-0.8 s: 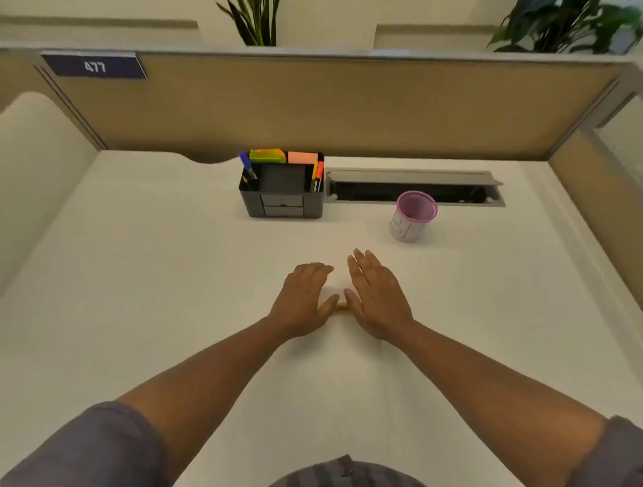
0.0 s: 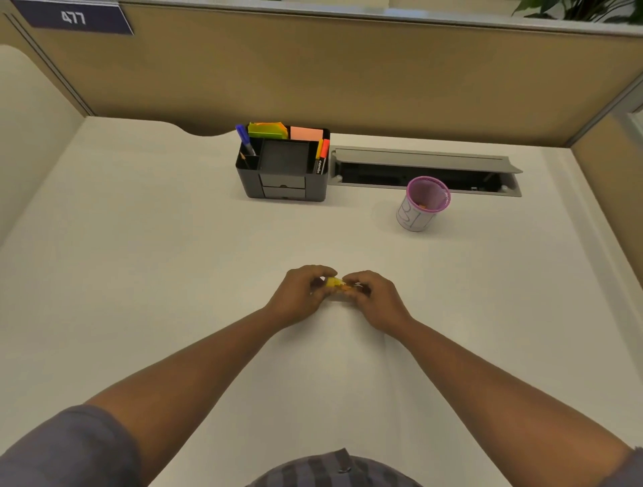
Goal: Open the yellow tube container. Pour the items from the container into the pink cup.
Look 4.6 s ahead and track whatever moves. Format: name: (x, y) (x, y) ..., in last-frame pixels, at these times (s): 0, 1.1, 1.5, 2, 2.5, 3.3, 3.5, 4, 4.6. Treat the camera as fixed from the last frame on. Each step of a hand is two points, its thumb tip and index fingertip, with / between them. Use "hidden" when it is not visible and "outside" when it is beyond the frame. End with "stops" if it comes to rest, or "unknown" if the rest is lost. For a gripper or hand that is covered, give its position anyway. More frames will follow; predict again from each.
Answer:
translucent yellow tube container: (349, 287) (346, 275) (356, 260) (437, 206) (438, 201) (441, 183) (441, 181) (440, 184) (405, 197)
yellow tube cap: (332, 282) (329, 265) (329, 262) (350, 246) (355, 245) (355, 246) (355, 245) (354, 248) (349, 218)
left hand: (329, 289)/(334, 275) (330, 276)/(333, 260) (333, 273)/(330, 260) (350, 253)/(351, 247) (356, 251)/(354, 244) (355, 253)/(355, 245) (356, 253)/(354, 244) (356, 254)/(354, 245) (351, 225)/(354, 212)
right hand: (350, 293)/(345, 281) (347, 286)/(345, 271) (353, 275)/(356, 260) (433, 210)/(443, 201) (438, 206)/(444, 193) (441, 186)/(453, 165) (436, 184)/(447, 168) (438, 186)/(448, 168) (412, 200)/(420, 182)

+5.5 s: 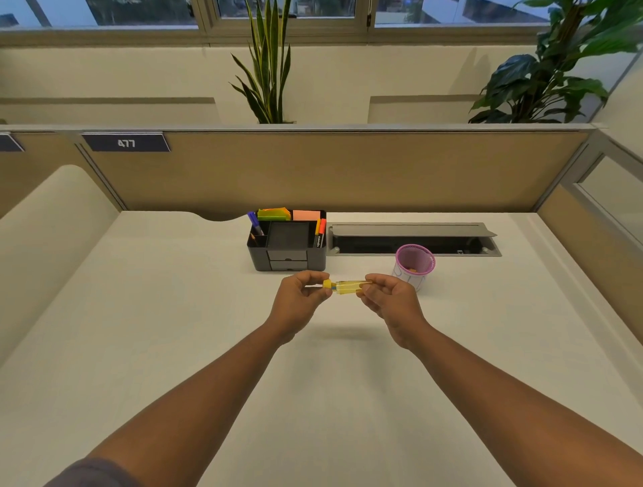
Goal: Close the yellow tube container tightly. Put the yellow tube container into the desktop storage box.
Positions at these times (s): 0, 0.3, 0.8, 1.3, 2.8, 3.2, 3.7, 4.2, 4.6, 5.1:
translucent yellow tube container: (350, 287) (347, 289) (346, 290) (343, 289) (341, 283) (313, 251) (292, 238) (289, 243) stops
yellow tube cap: (328, 285) (329, 288) (328, 289) (327, 289) (322, 281) (297, 248) (279, 238) (276, 242) stops
left hand: (329, 291)/(329, 277) (331, 293)/(332, 281) (329, 293)/(331, 284) (325, 284)/(328, 287) (307, 300)/(310, 287) (293, 310)/(300, 300) (292, 294)/(299, 286) stops
right hand: (366, 288)/(365, 278) (363, 289)/(361, 281) (358, 295)/(356, 282) (356, 294)/(353, 281) (347, 288)/(347, 275) (322, 258)/(317, 250) (302, 242)/(298, 234) (302, 245)/(297, 237) stops

